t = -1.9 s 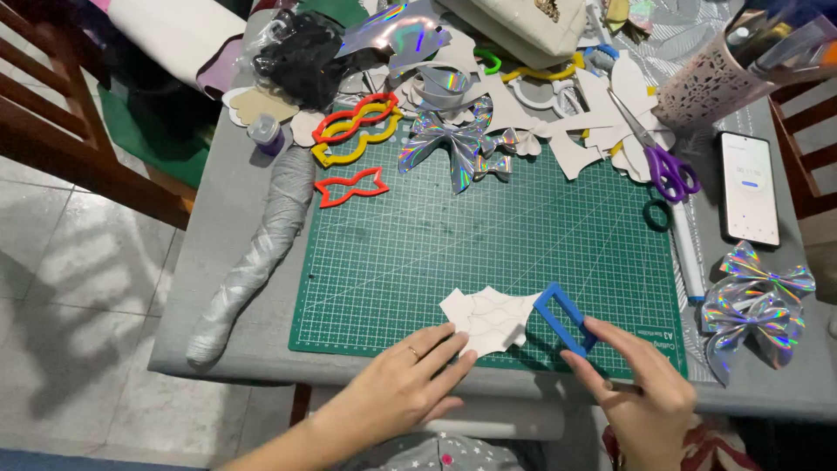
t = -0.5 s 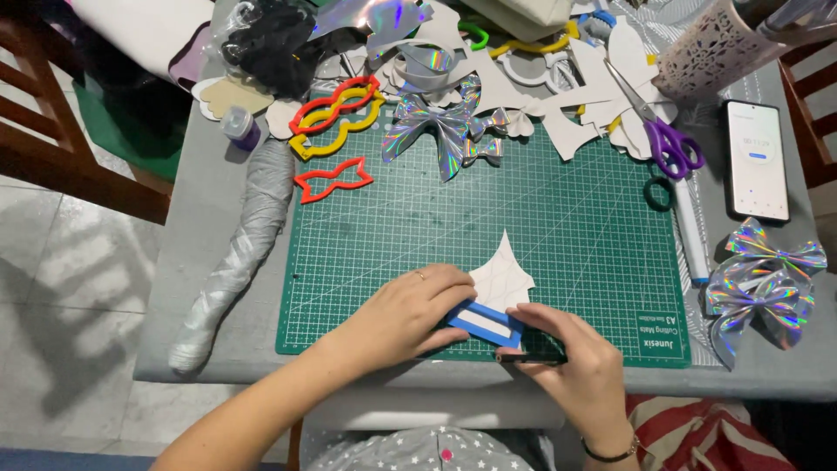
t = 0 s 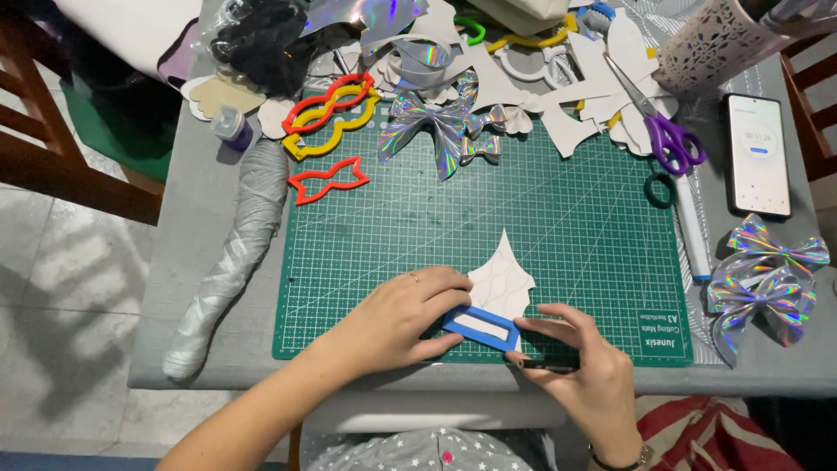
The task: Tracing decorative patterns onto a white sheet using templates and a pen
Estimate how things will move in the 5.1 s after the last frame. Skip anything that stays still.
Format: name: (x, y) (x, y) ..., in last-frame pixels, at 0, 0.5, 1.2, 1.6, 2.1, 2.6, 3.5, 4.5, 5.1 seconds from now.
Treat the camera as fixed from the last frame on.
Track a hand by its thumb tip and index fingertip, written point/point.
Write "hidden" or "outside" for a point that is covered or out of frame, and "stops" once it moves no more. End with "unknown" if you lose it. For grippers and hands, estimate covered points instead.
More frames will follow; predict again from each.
left hand: (461, 337)/(468, 306) (464, 331)/(469, 304) (465, 330)/(468, 301) (466, 329)/(470, 300) (467, 329)/(471, 300) (467, 330)/(468, 301) (472, 337)/(471, 307) (475, 338)/(475, 308) (479, 339)/(478, 312)
right hand: (513, 358)/(541, 308) (513, 357)/(541, 305) (512, 356)/(543, 305) (510, 355)/(541, 307) (505, 359)/(537, 313) (509, 356)/(538, 310) (514, 357)/(540, 317) (517, 359)/(541, 320) (527, 363)/(542, 325)

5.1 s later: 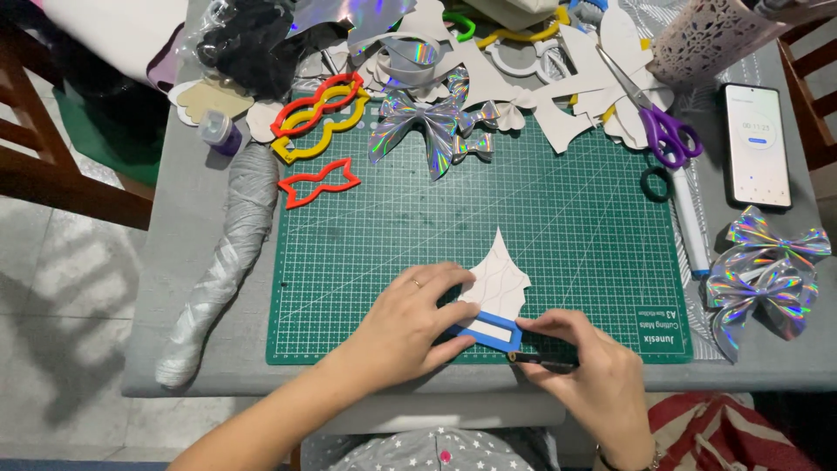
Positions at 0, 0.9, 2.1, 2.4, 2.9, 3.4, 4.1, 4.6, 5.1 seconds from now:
blue rectangular template: (487, 331) (490, 332) (490, 334) (478, 328) (489, 335) (518, 300) (582, 280) (484, 323) (580, 276)
black pencil: (543, 358) (584, 357) (590, 372) (556, 347) (621, 366) (592, 319) (637, 327) (551, 323) (634, 326)
white scrap with pencil outlines: (496, 284) (497, 285) (498, 286) (498, 283) (496, 285) (505, 322) (495, 298) (482, 292) (479, 304)
left hand: (474, 341)/(473, 314) (478, 344)/(479, 321) (482, 344)/(479, 320) (476, 340)/(480, 321) (483, 345)/(480, 318) (525, 318)/(514, 281) (474, 355)/(489, 332) (453, 354)/(460, 328) (440, 305)/(418, 250)
right hand: (525, 363)/(538, 325) (531, 342)/(556, 342) (539, 354)/(552, 347) (493, 333)/(512, 342) (573, 343)/(603, 350) (540, 318)/(540, 282) (595, 309)/(606, 275) (506, 340)/(506, 304) (596, 307)/(619, 272)

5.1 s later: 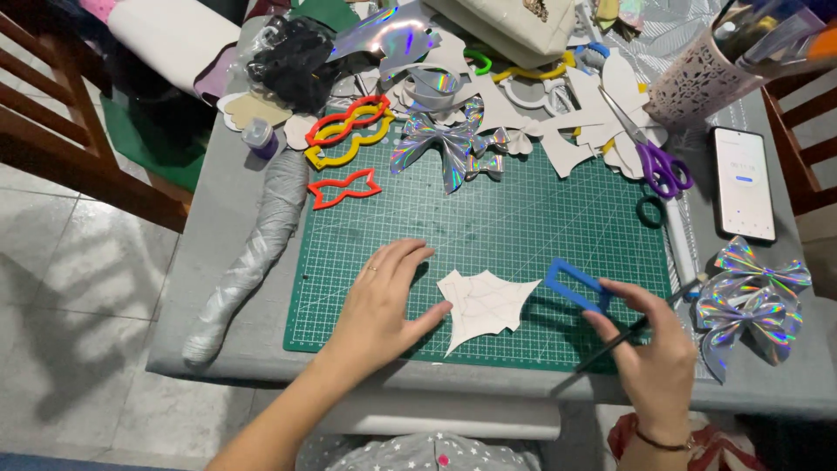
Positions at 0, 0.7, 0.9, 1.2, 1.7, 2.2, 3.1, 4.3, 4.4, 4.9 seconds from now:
blue rectangular template: (577, 287) (592, 284) (589, 282) (590, 276) (589, 268) (595, 274) (595, 274) (595, 274) (595, 274) (634, 293)
black pencil: (625, 335) (641, 326) (637, 322) (642, 308) (635, 293) (566, 131) outside (652, 345) (623, 360) (684, 319)
white scrap with pencil outlines: (484, 305) (458, 272) (387, 246) (352, 244) (340, 245) stops
long white scrap with narrow strip: (480, 88) (480, 88) (480, 88) (480, 88) (480, 88) (480, 88) outside (494, 314) (486, 318) (528, 327)
left hand: (448, 303)/(431, 252) (434, 274)/(444, 245) (370, 247)/(375, 220) (328, 245)/(318, 205) (412, 198)/(404, 177) (439, 224)/(442, 218) (421, 200)/(419, 198) (398, 304)/(398, 288) (392, 305)/(388, 284) (491, 363)/(504, 321)
right hand: (591, 316)/(612, 284) (601, 310)/(623, 284) (598, 308)/(617, 281) (599, 300)/(616, 273) (598, 286)/(607, 261) (533, 119)/(539, 103) outside (609, 302)/(626, 282) (587, 319)/(600, 296) (634, 316)/(641, 276)

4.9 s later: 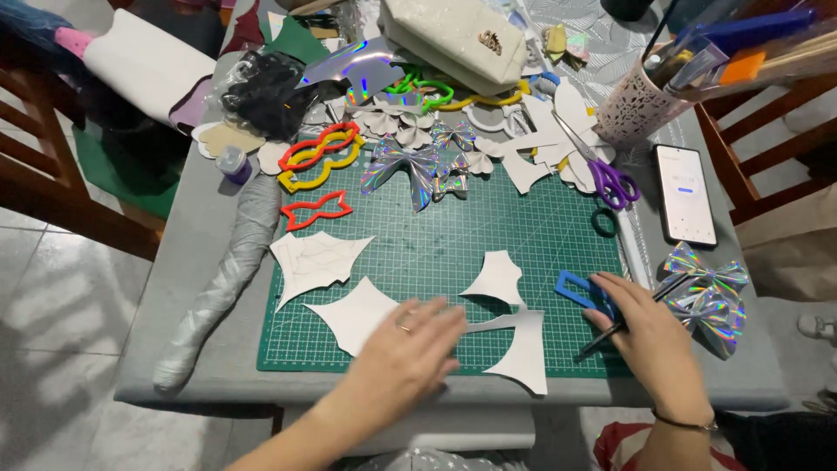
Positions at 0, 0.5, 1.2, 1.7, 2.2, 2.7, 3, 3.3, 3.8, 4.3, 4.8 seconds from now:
blue rectangular template: (585, 293) (572, 296) (501, 319) (499, 317) (503, 316) (519, 313) (522, 314) (522, 314) (523, 315) (523, 316) (576, 298)
black pencil: (633, 315) (618, 343) (559, 325) (560, 325) (565, 325) (581, 326) (581, 326) (581, 327) (582, 326) (581, 327) (633, 335)
long white scrap with narrow strip: (481, 324) (512, 306) stops
left hand: (455, 365)/(465, 324) (480, 341)/(482, 308) (483, 336)/(477, 311) (482, 335)/(476, 309) (484, 336)/(477, 308) (488, 337)/(478, 304) (508, 334)/(501, 301) (512, 330)/(502, 304) (512, 329)/(502, 306) (517, 334)/(502, 302) (500, 304)/(485, 270)
right hand: (589, 316)/(593, 278) (584, 326)/(591, 291) (518, 339)/(523, 298) (517, 340)/(524, 296) (521, 340)/(531, 296) (537, 338)/(553, 290) (538, 337)/(553, 291) (539, 337)/(554, 290) (539, 337)/(548, 288) (540, 338)/(547, 292) (594, 327)/(615, 285)

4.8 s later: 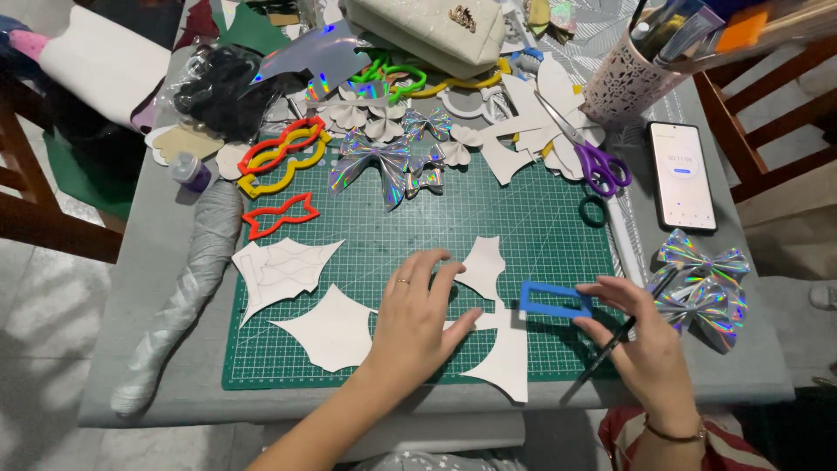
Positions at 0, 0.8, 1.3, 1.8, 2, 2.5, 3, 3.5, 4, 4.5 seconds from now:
blue rectangular template: (556, 300) (500, 320) (501, 321) (491, 321) (491, 322) (500, 321) (492, 323) (497, 325) (451, 301) (164, 357)
black pencil: (620, 335) (565, 328) (609, 315) (566, 324) (566, 323) (585, 326) (548, 323) (548, 319) (578, 370) (539, 346)
long white scrap with narrow strip: (484, 321) (484, 321) (484, 321) (484, 321) (484, 321) (484, 321) (484, 321) (484, 321) (484, 321) (425, 344)
left hand: (477, 306)/(459, 272) (491, 333)/(480, 308) (495, 336)/(484, 312) (493, 336)/(483, 314) (493, 336)/(482, 314) (495, 334)/(482, 316) (487, 336)/(483, 314) (489, 332)/(480, 317) (444, 325)/(433, 287) (151, 390)/(129, 366)
right hand: (579, 326)/(601, 281) (520, 340)/(528, 297) (577, 303)/(574, 302) (518, 320)/(536, 316) (518, 320)/(539, 318) (543, 314)/(553, 317) (500, 319)/(515, 323) (499, 312)/(511, 326) (551, 343)/(540, 304) (513, 349)/(534, 336)

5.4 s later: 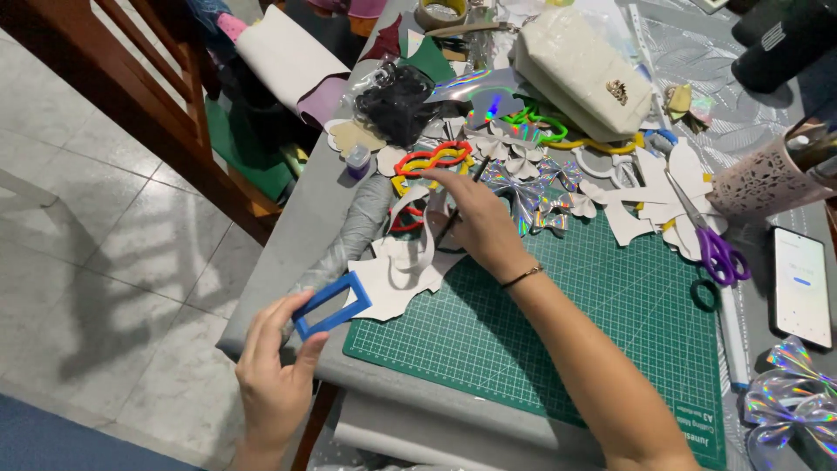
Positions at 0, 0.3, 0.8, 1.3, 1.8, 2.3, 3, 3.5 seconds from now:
blue rectangular template: (331, 305) (447, 294) (476, 216) stops
black pencil: (460, 205) (565, 227) (738, 316) (619, 277) (624, 278) (638, 260) stops
long white scrap with narrow strip: (425, 249) (471, 247) (498, 247) stops
left hand: (321, 334)/(306, 296) (438, 315)/(431, 276) (464, 233)/(459, 206) (544, 253)/(543, 238) (555, 327)/(551, 324) (554, 325)/(548, 324) (549, 318)/(545, 320) (548, 315)/(547, 318)
right hand: (437, 214)/(423, 176) (535, 209)/(536, 187) (707, 254)/(673, 236) (643, 279)/(635, 266) (655, 281)/(655, 270) (649, 272)/(655, 268) (623, 182)/(624, 172) (619, 180)/(625, 174)

